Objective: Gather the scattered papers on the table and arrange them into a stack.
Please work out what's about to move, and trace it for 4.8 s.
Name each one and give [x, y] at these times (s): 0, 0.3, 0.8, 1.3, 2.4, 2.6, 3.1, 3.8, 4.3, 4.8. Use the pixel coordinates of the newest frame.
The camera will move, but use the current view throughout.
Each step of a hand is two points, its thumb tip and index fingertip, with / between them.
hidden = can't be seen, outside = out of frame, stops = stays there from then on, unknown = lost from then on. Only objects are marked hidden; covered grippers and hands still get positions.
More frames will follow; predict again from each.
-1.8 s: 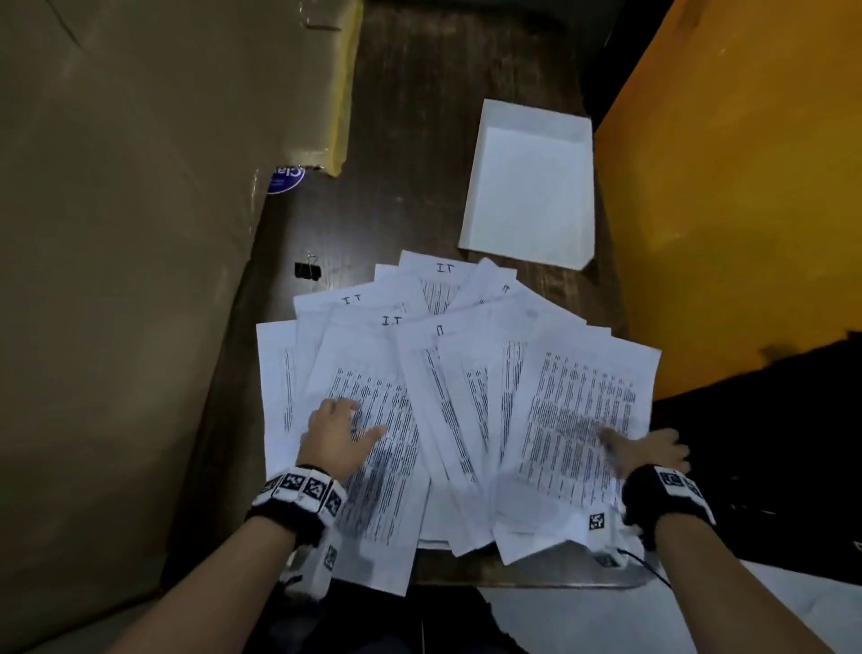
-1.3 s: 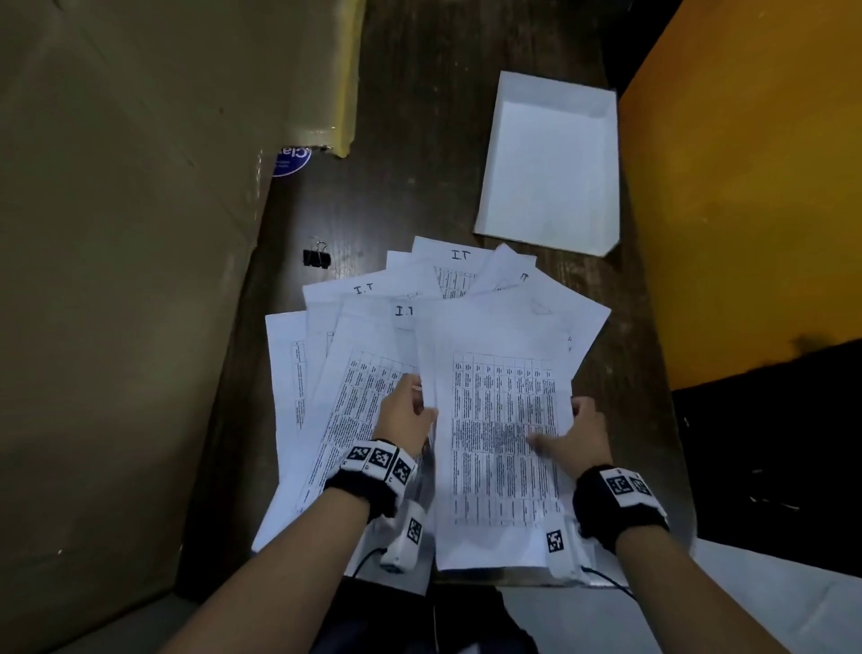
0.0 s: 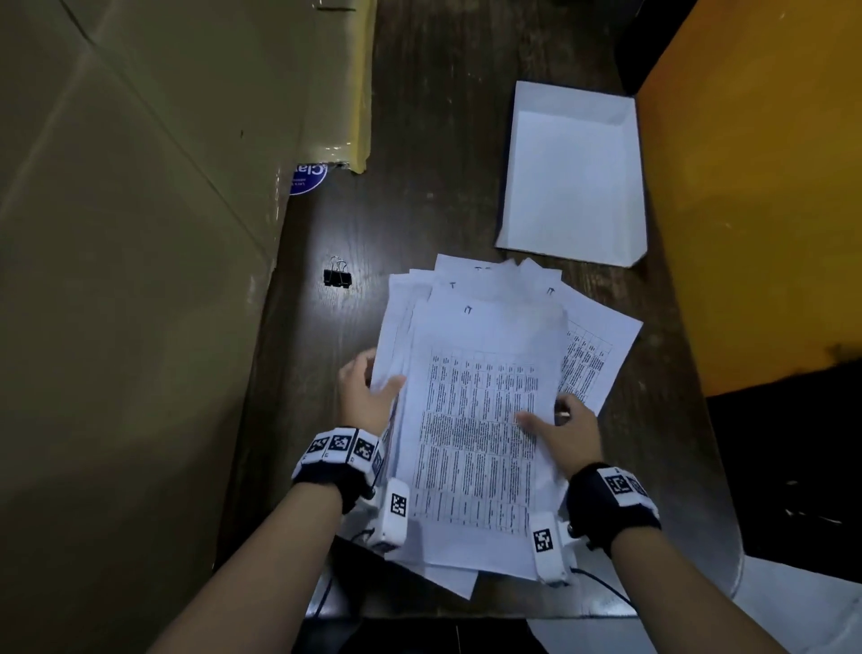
stack of printed white papers: [478, 418] [489, 421] [489, 398] [492, 333] [557, 256] [570, 254] [579, 223] [546, 267] [507, 356] [547, 245]
left hand: [404, 377]/[386, 359] [438, 366]/[398, 352] [459, 372]/[428, 363] [454, 313]/[433, 311] [504, 219]/[500, 180] [505, 192]/[498, 145] [517, 205]/[501, 181] [502, 266]/[466, 263] [450, 306]/[436, 295] [459, 236]/[465, 210]
right hand: [516, 414]/[537, 408] [539, 394]/[603, 399] [521, 380]/[550, 373] [526, 318]/[550, 321] [608, 259]/[626, 220] [650, 246]/[667, 193] [624, 238]/[641, 219] [650, 251]/[706, 214] [603, 308]/[590, 286] [641, 286]/[641, 292]

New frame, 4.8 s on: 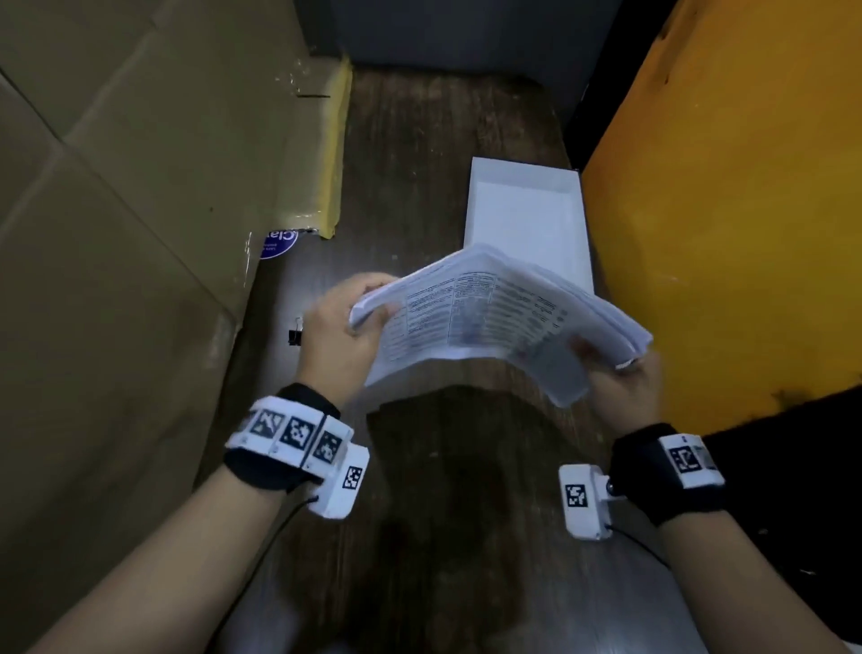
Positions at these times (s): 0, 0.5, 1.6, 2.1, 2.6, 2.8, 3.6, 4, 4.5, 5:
stack of printed white papers: [485, 310] [477, 349] [468, 349] [461, 354] [474, 412] [470, 375] [504, 310] [499, 310] [494, 312] [495, 317]
left hand: [398, 306]/[402, 283] [399, 344]/[409, 296] [382, 347]/[379, 334] [372, 345]/[372, 334] [472, 316]/[485, 311] [428, 313]/[433, 300] [474, 266]/[477, 207] [451, 263]/[441, 203] [464, 275]/[453, 256] [459, 299]/[448, 257]
right hand: [573, 346]/[574, 351] [580, 353]/[571, 283] unknown

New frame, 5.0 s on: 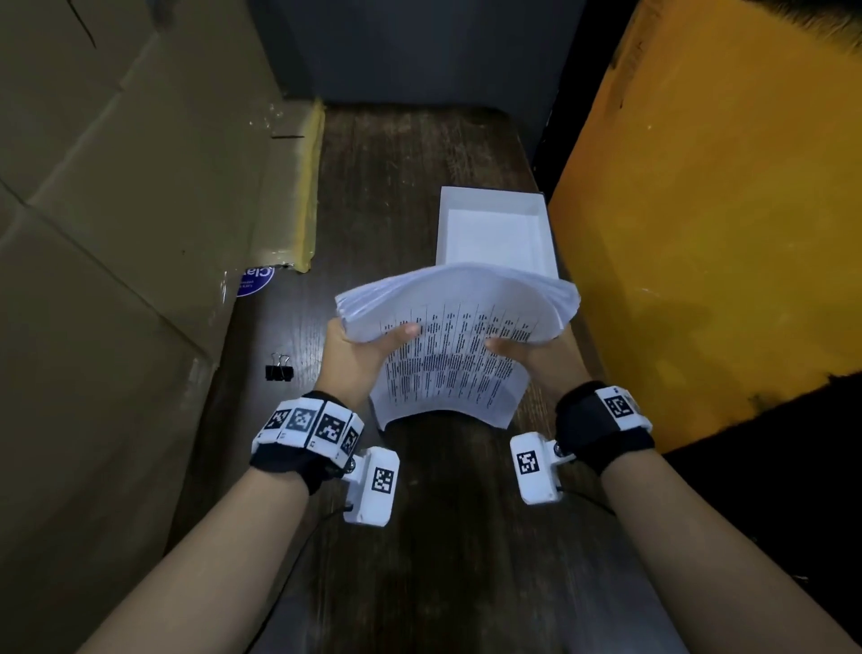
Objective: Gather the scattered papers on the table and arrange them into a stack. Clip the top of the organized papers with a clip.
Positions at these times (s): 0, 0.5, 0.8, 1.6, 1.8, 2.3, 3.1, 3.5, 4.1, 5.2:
stack of printed white papers: [455, 344] [456, 358] [453, 464] [429, 494] [427, 483] [429, 486] [371, 482] [364, 484] [370, 465] [393, 471]
black binder clip: [279, 372] [279, 372] [279, 372] [279, 372] [279, 372] [279, 372] [279, 372] [274, 369] [339, 339] [361, 355]
left hand: [418, 329]/[404, 290] [419, 326]/[410, 300] [413, 385]/[400, 385] [370, 418]/[373, 389] [368, 399]/[369, 360] [362, 396]/[361, 382] [287, 428]/[294, 423] [285, 428]/[289, 423] [322, 390]/[326, 393] [349, 389]/[357, 379]
right hand: [480, 347]/[493, 316] [488, 340]/[494, 311] [469, 403]/[466, 381] [455, 375]/[447, 384] [456, 366]/[449, 342] [448, 368]/[444, 357] [303, 338]/[316, 326] [271, 355]/[282, 355] [343, 335]/[337, 321] [366, 336]/[353, 340]

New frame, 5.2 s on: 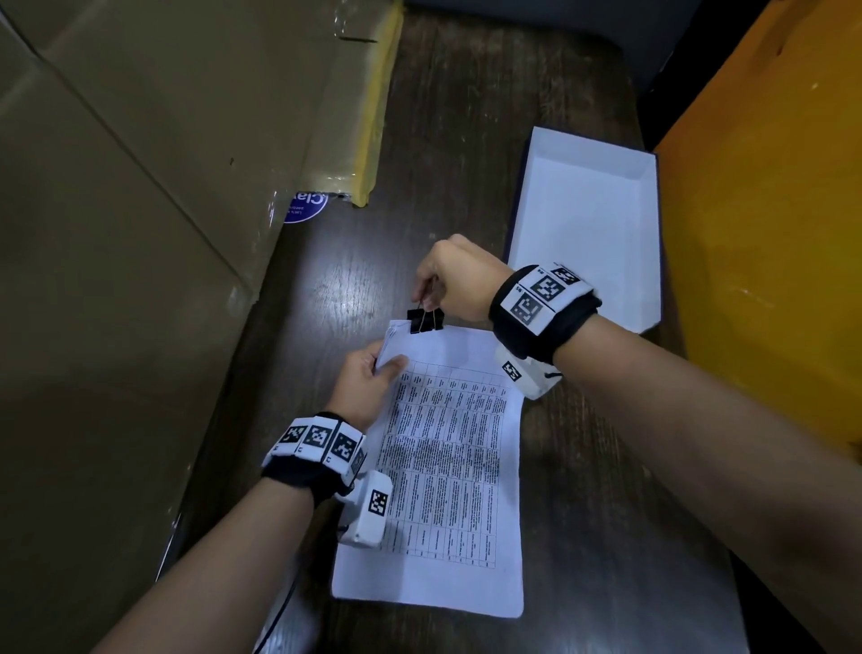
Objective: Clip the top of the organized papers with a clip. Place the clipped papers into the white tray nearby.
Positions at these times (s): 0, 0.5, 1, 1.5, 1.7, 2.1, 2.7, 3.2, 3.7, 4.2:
stack of printed white papers: [442, 458] [448, 456] [461, 458] [460, 459] [459, 461] [455, 454] [453, 417] [481, 379] [609, 269] [597, 235]
black binder clip: [426, 320] [434, 324] [434, 318] [438, 322] [437, 325] [442, 317] [430, 284] [440, 243] [621, 134] [600, 152]
left hand: [404, 357]/[414, 345] [406, 353]/[412, 342] [411, 352]/[419, 339] [416, 354]/[427, 338] [412, 354]/[425, 342] [413, 346]/[410, 318] [399, 318]/[403, 286] [414, 284]/[410, 274] [512, 337]/[524, 314] [537, 278]/[525, 260]
right hand: [435, 298]/[419, 300] [438, 309]/[429, 303] [438, 320]/[439, 309] [459, 358]/[441, 358] [471, 345]/[451, 325] [430, 356]/[431, 314] [539, 333]/[572, 304] [539, 442]/[530, 427] [636, 340]/[634, 322] [629, 286]/[643, 264]

